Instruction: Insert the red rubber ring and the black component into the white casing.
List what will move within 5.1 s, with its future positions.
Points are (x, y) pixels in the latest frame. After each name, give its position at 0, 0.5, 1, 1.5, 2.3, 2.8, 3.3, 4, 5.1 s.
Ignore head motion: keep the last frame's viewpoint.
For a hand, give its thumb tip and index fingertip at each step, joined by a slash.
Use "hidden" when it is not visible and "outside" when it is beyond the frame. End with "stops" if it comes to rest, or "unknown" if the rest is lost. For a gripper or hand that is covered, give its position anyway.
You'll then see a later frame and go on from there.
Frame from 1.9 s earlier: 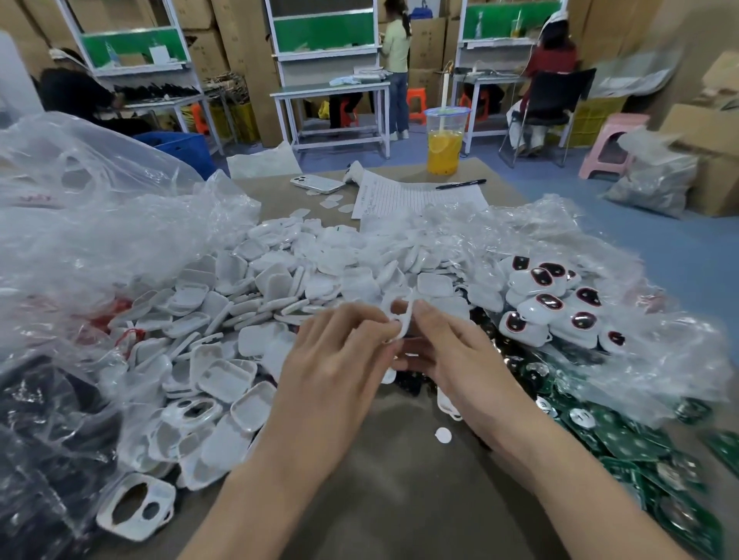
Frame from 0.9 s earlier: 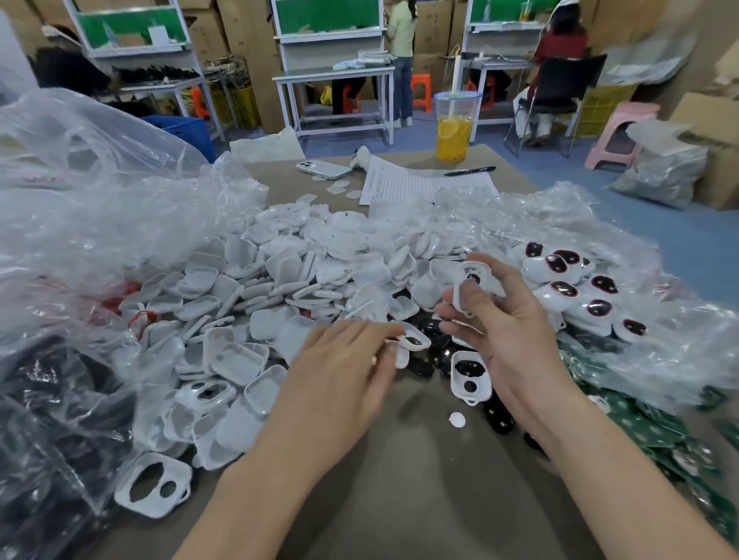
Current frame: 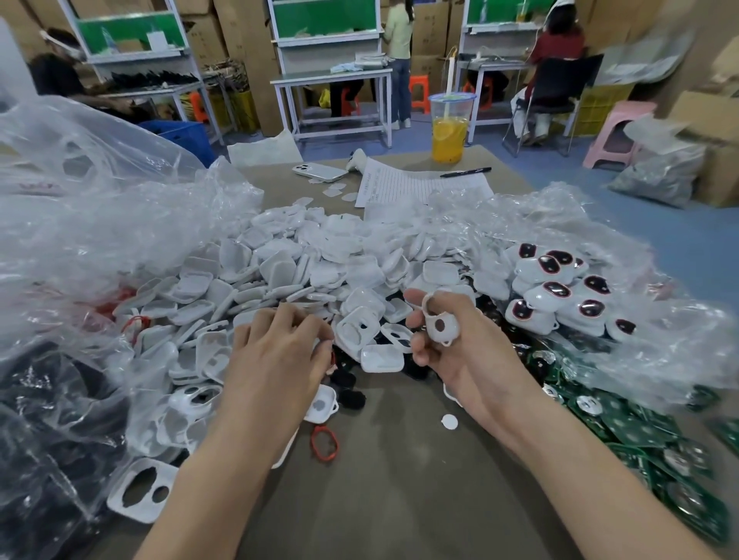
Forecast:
white casing with two holes: (440, 320) (431, 329) (429, 332) (429, 332) (430, 326) (431, 328) (443, 331) (430, 332) (384, 323)
red rubber ring: hidden hidden hidden hidden (377, 319) (383, 327) (394, 317) (376, 308) (374, 320)
left hand: (324, 346)/(324, 341) (345, 365)/(340, 347) (327, 374)/(336, 355) (321, 341)/(319, 341) (364, 309)/(373, 295) (375, 311)/(379, 301) (396, 327)/(404, 290) (384, 318)/(393, 288) (381, 328)/(384, 303)
right hand: (423, 299)/(400, 295) (417, 311)/(401, 302) (413, 315)/(396, 303) (411, 320)/(394, 305) (393, 315)/(384, 317) (386, 316)/(387, 328) (399, 304)/(394, 328) (426, 308)/(403, 308) (388, 318)/(366, 293)

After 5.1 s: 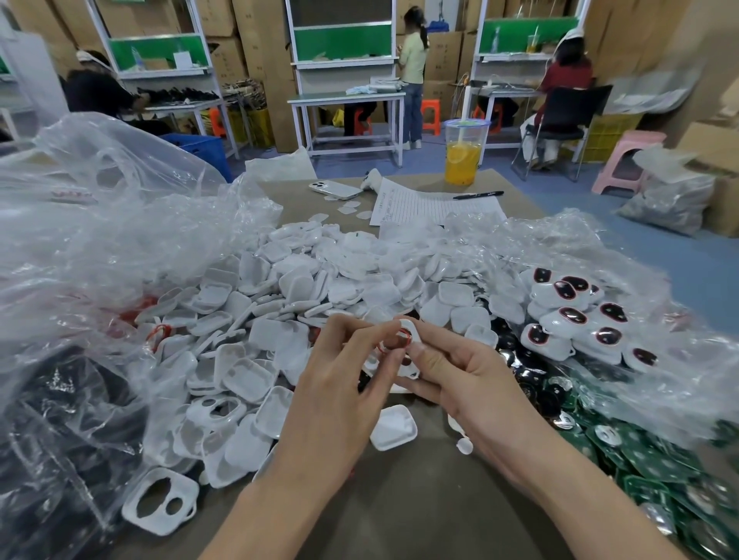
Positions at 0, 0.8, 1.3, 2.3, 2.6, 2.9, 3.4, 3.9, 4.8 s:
white casing with two holes: (404, 344) (406, 346) (407, 350) (406, 352) (409, 354) (408, 360) (407, 372) (405, 370) (409, 337)
red rubber ring: (395, 341) (398, 337) (403, 334) (400, 340) (405, 341) (404, 347) (399, 362) (397, 361) (409, 335)
left hand: (401, 348)/(405, 324) (399, 349)/(409, 319) (394, 348)/(404, 312) (405, 349)/(394, 342) (399, 348)/(406, 334) (390, 355)/(398, 349) (390, 370)/(393, 369) (386, 369)/(388, 367) (409, 346)/(408, 329)
right hand: (409, 339)/(388, 313) (409, 340)/(385, 319) (411, 338)/(386, 319) (413, 342)/(387, 322) (418, 342)/(390, 329) (415, 348)/(386, 332) (412, 360)/(384, 343) (411, 362)/(384, 344) (420, 342)/(401, 314)

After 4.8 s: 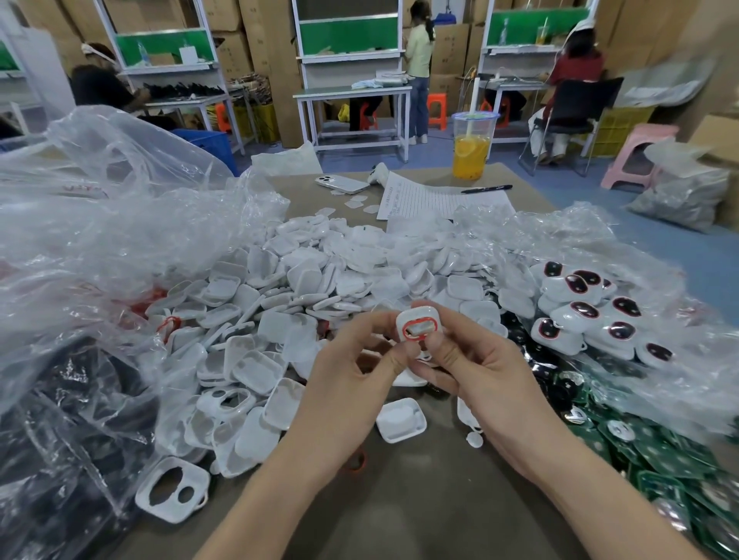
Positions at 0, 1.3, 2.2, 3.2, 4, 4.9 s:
left hand: (418, 338)/(418, 321) (404, 324)/(413, 315) (394, 329)/(410, 332) (411, 322)/(422, 315) stops
right hand: (430, 333)/(411, 306) (428, 330)/(411, 309) (419, 340)/(401, 317) (433, 323)/(414, 304) (432, 320)/(409, 309) (433, 331)/(415, 311)

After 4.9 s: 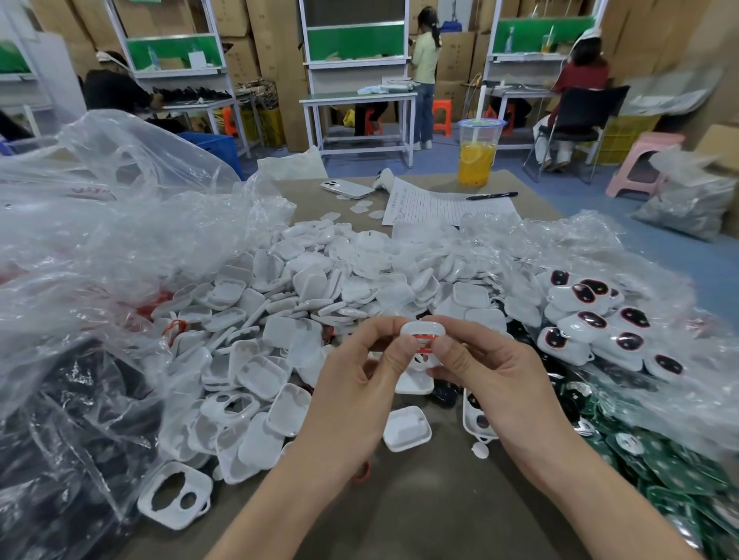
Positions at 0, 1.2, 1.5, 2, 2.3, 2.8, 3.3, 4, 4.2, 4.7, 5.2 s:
white casing with two holes: (423, 342) (423, 343) (419, 344) (420, 345) (431, 344) (431, 341) (487, 326) (480, 328) (476, 327) (461, 328) (458, 330)
red rubber ring: (424, 342) (423, 337) (427, 342) (432, 349) (435, 353) (463, 334) (489, 317) (484, 319) (480, 318) (468, 322) (463, 322)
left hand: (417, 333)/(428, 326) (423, 339)/(428, 332) (423, 329)/(425, 338) (418, 328)/(417, 343) (429, 342)/(429, 342) (433, 352)/(430, 340) (456, 401)/(455, 385) (408, 336)/(435, 333) (406, 333)/(431, 324) (405, 326)/(428, 325) (418, 329)/(420, 312)
right hand: (440, 340)/(422, 319) (435, 340)/(421, 319) (424, 341)/(415, 328) (428, 342)/(414, 333) (443, 336)/(428, 320) (441, 333)/(424, 318) (500, 305)/(486, 300) (487, 313)/(477, 303) (484, 312)/(473, 302) (455, 332)/(450, 298) (450, 335)/(448, 294)

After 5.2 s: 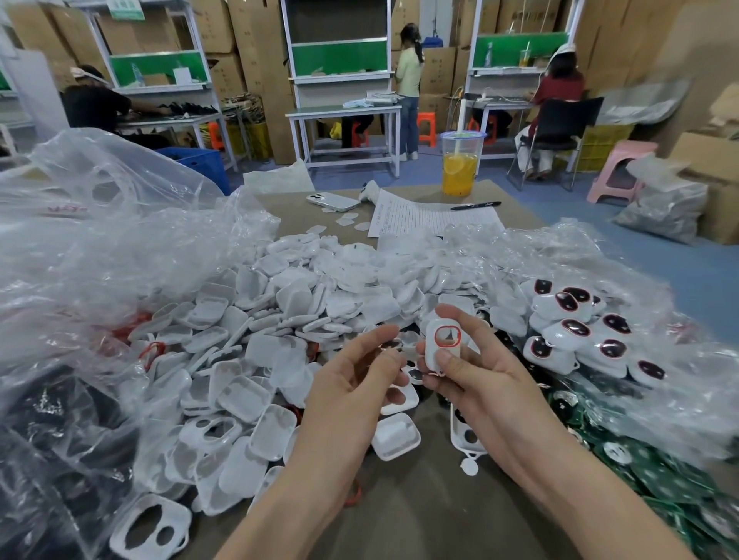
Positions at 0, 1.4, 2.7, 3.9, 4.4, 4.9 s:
white casing with two holes: (442, 344) (404, 356) (426, 364) (433, 486) (441, 489) (441, 489)
red rubber ring: (447, 336) hidden hidden (444, 485) (431, 482) (431, 482)
black oval component: (390, 345) hidden (429, 349) (444, 487) stops
left hand: (402, 345)/(403, 327) (403, 354)/(400, 355) (430, 389)/(427, 354) (446, 509)/(439, 488) (372, 415)/(376, 408) (480, 487)/(448, 470)
right hand: (434, 350)/(431, 308) (406, 365)/(401, 324) (433, 353)/(432, 354) (478, 336)/(461, 324) (470, 349)/(450, 333) (474, 350)/(454, 339)

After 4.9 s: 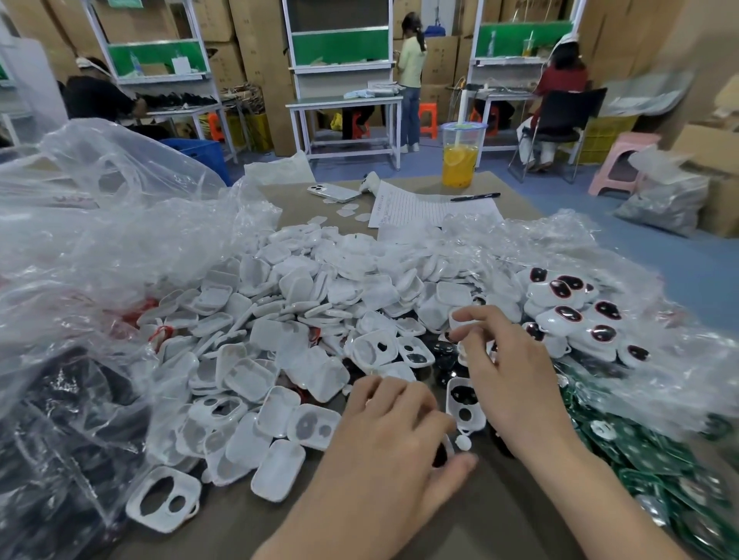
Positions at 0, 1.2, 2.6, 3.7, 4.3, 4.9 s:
white casing with two holes: (445, 451) (445, 451) (445, 451) (445, 451) (407, 448) (413, 447)
black oval component: (440, 455) (440, 455) (440, 455) (440, 455) (417, 443) (418, 443)
left hand: (472, 458)/(443, 445) (468, 404)/(460, 416) (404, 330)/(402, 324) (407, 340)/(409, 337) (383, 437)/(385, 435) (394, 450)/(396, 447)
right hand: (470, 333)/(450, 323) (468, 326)/(450, 318) (413, 346)/(404, 339) (421, 341)/(408, 349) (414, 441)/(413, 418) (422, 475)/(415, 449)

